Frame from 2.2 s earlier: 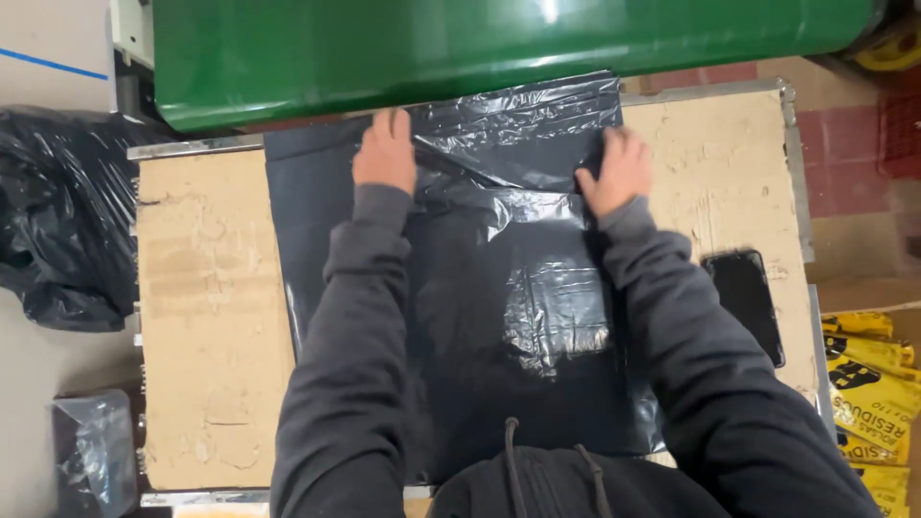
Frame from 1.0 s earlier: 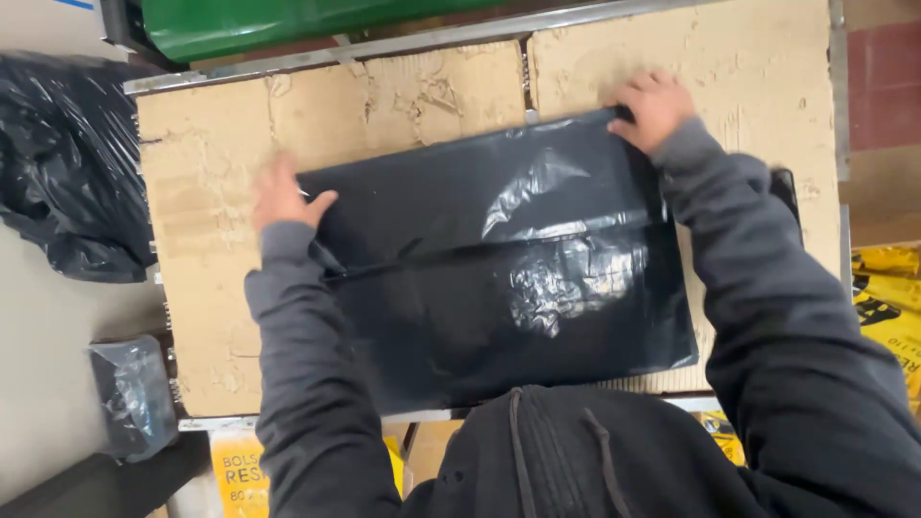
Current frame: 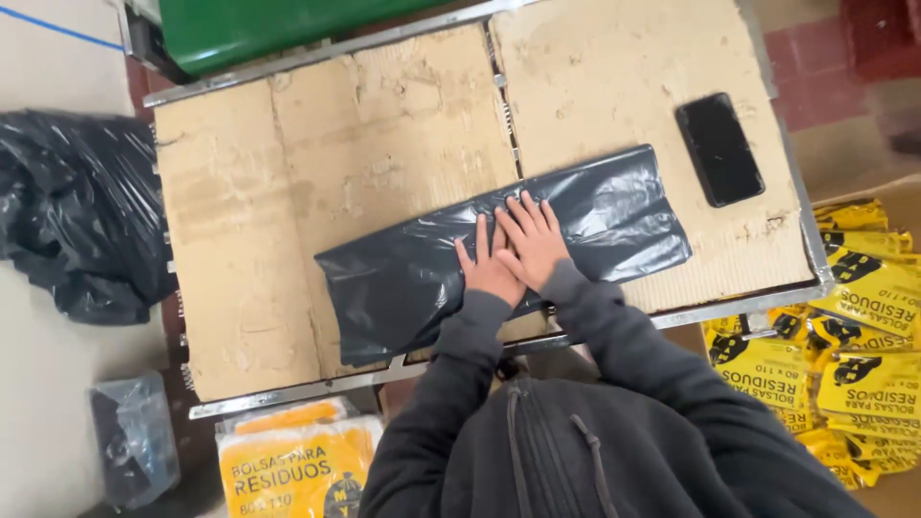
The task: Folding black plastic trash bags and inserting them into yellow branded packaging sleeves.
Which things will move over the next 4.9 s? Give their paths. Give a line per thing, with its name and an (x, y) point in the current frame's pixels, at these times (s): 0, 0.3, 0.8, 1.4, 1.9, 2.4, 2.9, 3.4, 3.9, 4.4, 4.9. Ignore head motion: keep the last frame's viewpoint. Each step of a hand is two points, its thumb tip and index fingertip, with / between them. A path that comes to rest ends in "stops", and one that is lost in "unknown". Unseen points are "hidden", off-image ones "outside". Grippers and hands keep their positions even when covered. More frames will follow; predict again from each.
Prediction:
black plastic trash bag: (504, 252) (484, 245) (518, 270) (568, 248) (515, 269) (475, 353) (443, 406) (419, 323) (650, 191) (661, 143) (821, 139)
yellow printed packaging sleeve: (295, 475) (295, 475) (295, 475) (295, 475) (295, 475) (294, 475) (312, 470) (355, 417) (539, 183) (591, 111) (551, 89)
left hand: (518, 263)/(507, 224) (429, 333)/(395, 281) (490, 300)/(486, 298) (511, 231)/(483, 228) (454, 378)/(448, 367) (364, 477)/(347, 474) (337, 495)/(345, 490) (493, 445)/(434, 424) (621, 289)/(614, 285) (670, 218)/(665, 204) (583, 171)/(574, 170)
right hand: (499, 250)/(502, 205) (587, 208)/(608, 168) (516, 340)/(518, 335) (624, 281)/(627, 278) (564, 218)/(560, 204) (503, 318)/(493, 308) (454, 373)/(453, 363) (447, 348)/(448, 340) (632, 216)/(628, 211) (648, 163)/(642, 151) (852, 195)/(873, 176)

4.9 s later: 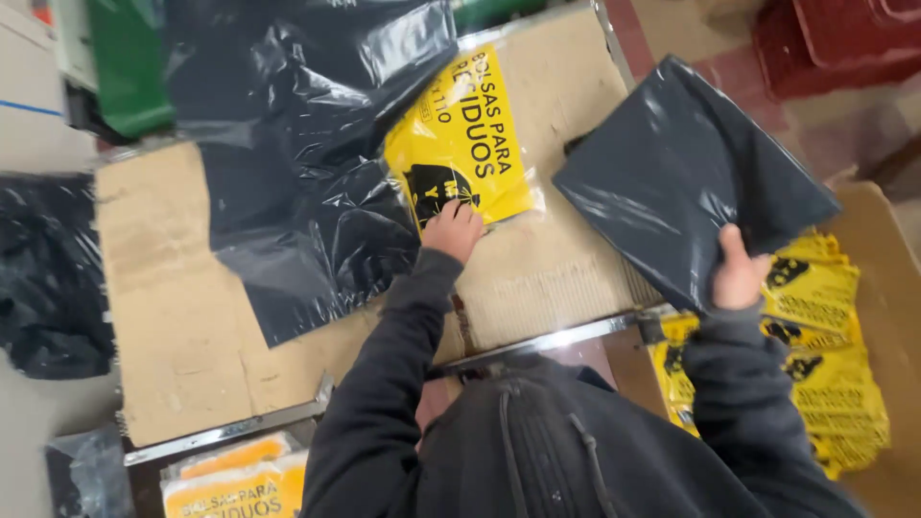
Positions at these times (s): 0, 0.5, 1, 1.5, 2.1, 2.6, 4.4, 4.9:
black plastic trash bag: (688, 180) (565, 304) (527, 270) (513, 296) hidden hidden hidden hidden
black plastic trash bag: (309, 151) (309, 151) (309, 151) (309, 151) (309, 151) (309, 151) (372, 295) (391, 194)
yellow printed packaging sleeve: (460, 144) (462, 148) (483, 144) (515, 169) (598, 263) outside hidden hidden
left hand: (481, 220)/(474, 220) (492, 222)/(492, 210) (446, 243)/(444, 235) (437, 279)/(442, 247) (577, 390)/(603, 387) (417, 292)/(419, 277) unknown
right hand: (720, 230)/(738, 211) (621, 317)/(627, 308) (570, 346)/(560, 342) (575, 228)/(577, 231) (613, 348)/(629, 311) (878, 318)/(900, 316) (599, 334)/(590, 336) (542, 228)/(566, 221)

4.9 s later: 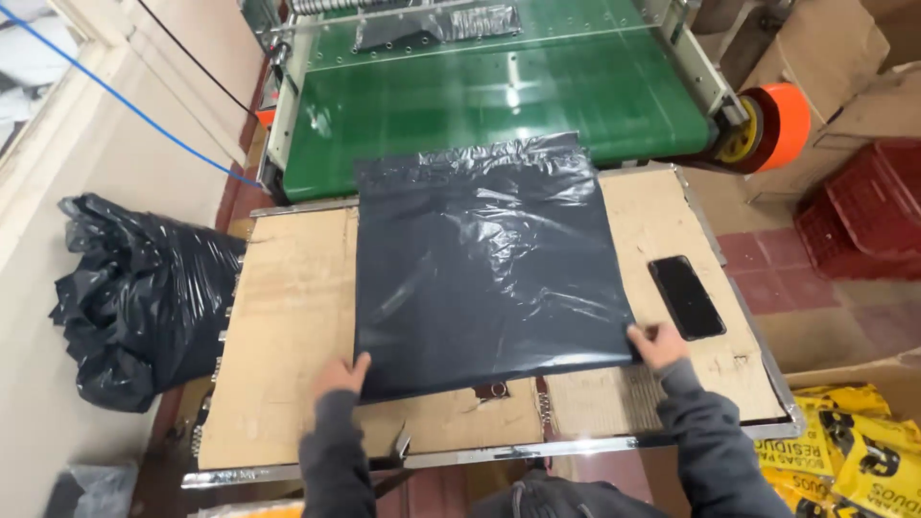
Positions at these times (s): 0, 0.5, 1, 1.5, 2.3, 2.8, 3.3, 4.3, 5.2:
black plastic trash bag: (486, 269) (498, 298) (485, 283) (503, 287) (505, 288) (501, 313) (509, 330) (528, 348) (524, 358)
left hand: (369, 350)/(343, 359) (390, 373)/(370, 362) (462, 259)/(450, 237) (335, 236)/(368, 247) (371, 229)/(371, 221) (451, 376)/(437, 341) (512, 333)/(505, 301) (475, 343)/(473, 355) (497, 370)/(488, 356)
right hand: (626, 325)/(647, 325) (628, 354)/(641, 346) (563, 197)/(573, 157) (606, 228)/(609, 228) (606, 196)/(608, 188) (549, 361)/(551, 323) (497, 327)/(506, 291) (543, 393)/(544, 396) (570, 338)/(560, 313)

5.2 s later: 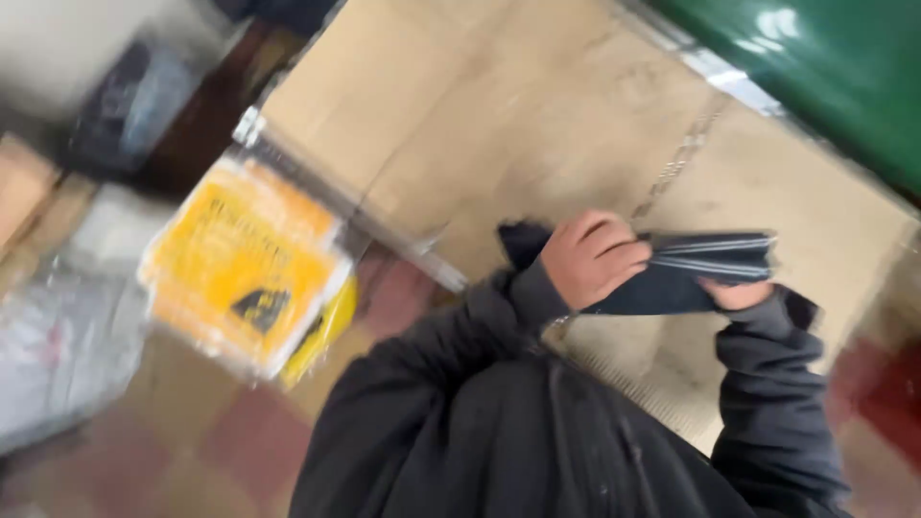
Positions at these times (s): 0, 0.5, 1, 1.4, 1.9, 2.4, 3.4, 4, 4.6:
black plastic trash bag: (655, 269) (503, 295) (465, 292) (454, 287) (603, 166) (857, 170) (682, 353) (719, 342) (670, 291)
yellow printed packaging sleeve: (245, 270) (266, 300) (277, 285) (333, 319) (476, 180) (723, 112) (714, 149) (722, 153) (713, 157)
left hand: (636, 266)/(642, 249) (321, 353)/(322, 343) (320, 323)/(321, 325) (279, 302)/(284, 298) (580, 340)/(587, 271) (755, 235)/(757, 227) (706, 231)/(712, 221) (695, 212)/(714, 202) (645, 208)/(667, 187)
right hand: (695, 274)/(705, 245) (541, 284)/(549, 259) (506, 288)/(511, 262) (493, 287)/(503, 264) (611, 235)/(624, 228) (811, 207)/(817, 213) (733, 402)/(740, 398) (756, 384)/(761, 381) (772, 267)/(770, 270)

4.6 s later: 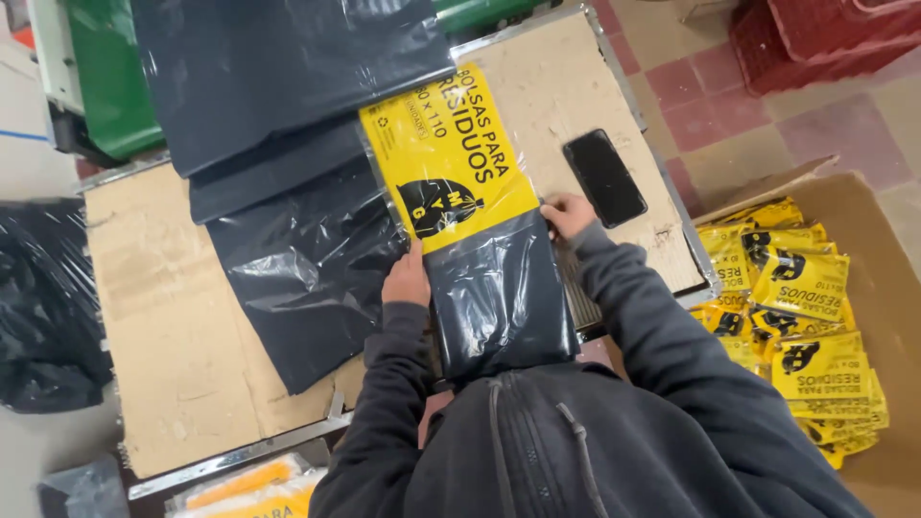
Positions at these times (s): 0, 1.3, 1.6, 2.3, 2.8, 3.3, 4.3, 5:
black plastic trash bag: (295, 151) (295, 151) (295, 151) (294, 246) (331, 317) (346, 213) (351, 264) (370, 253)
yellow printed packaging sleeve: (449, 161) (915, 320) hidden hidden hidden hidden hidden hidden
left hand: (420, 264)/(415, 240) (470, 334)/(476, 320) (416, 371)/(419, 364) (340, 372)/(405, 366) (329, 498)/(312, 469) (213, 246)/(166, 215) (360, 266)/(340, 241) (168, 218)/(238, 206)
right hand: (539, 211)/(544, 211) (829, 353)/(859, 351) (536, 211)/(546, 188) (378, 290)/(396, 281) (585, 380)/(602, 395) (513, 132)/(511, 125) (429, 263)/(415, 243) (462, 142)/(460, 111)

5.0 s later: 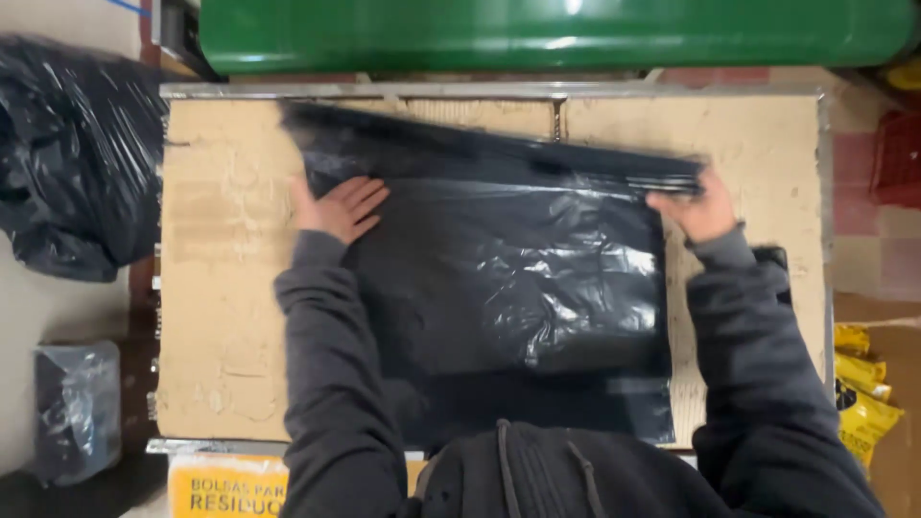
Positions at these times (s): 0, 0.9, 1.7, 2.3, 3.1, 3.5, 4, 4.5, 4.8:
black plastic trash bag: (497, 281) (502, 360) (486, 352) (508, 401) (550, 431) (499, 396) (448, 467) outside (432, 479)
yellow printed packaging sleeve: (233, 492) (233, 492) (233, 492) (233, 492) (233, 492) (233, 492) outside outside (326, 514)
left hand: (296, 171)/(366, 176) (313, 323)/(311, 314) (397, 359)/(364, 314) (475, 360)/(478, 364) (527, 358)/(514, 337) outside outside outside outside
right hand: (645, 198)/(660, 164) (680, 305)/(691, 303) (600, 315)/(634, 278) (511, 410)/(508, 399) (607, 382)/(631, 332) (563, 352)/(555, 334) (514, 421)/(508, 399) (460, 457)/(457, 425) (452, 455)/(441, 440)

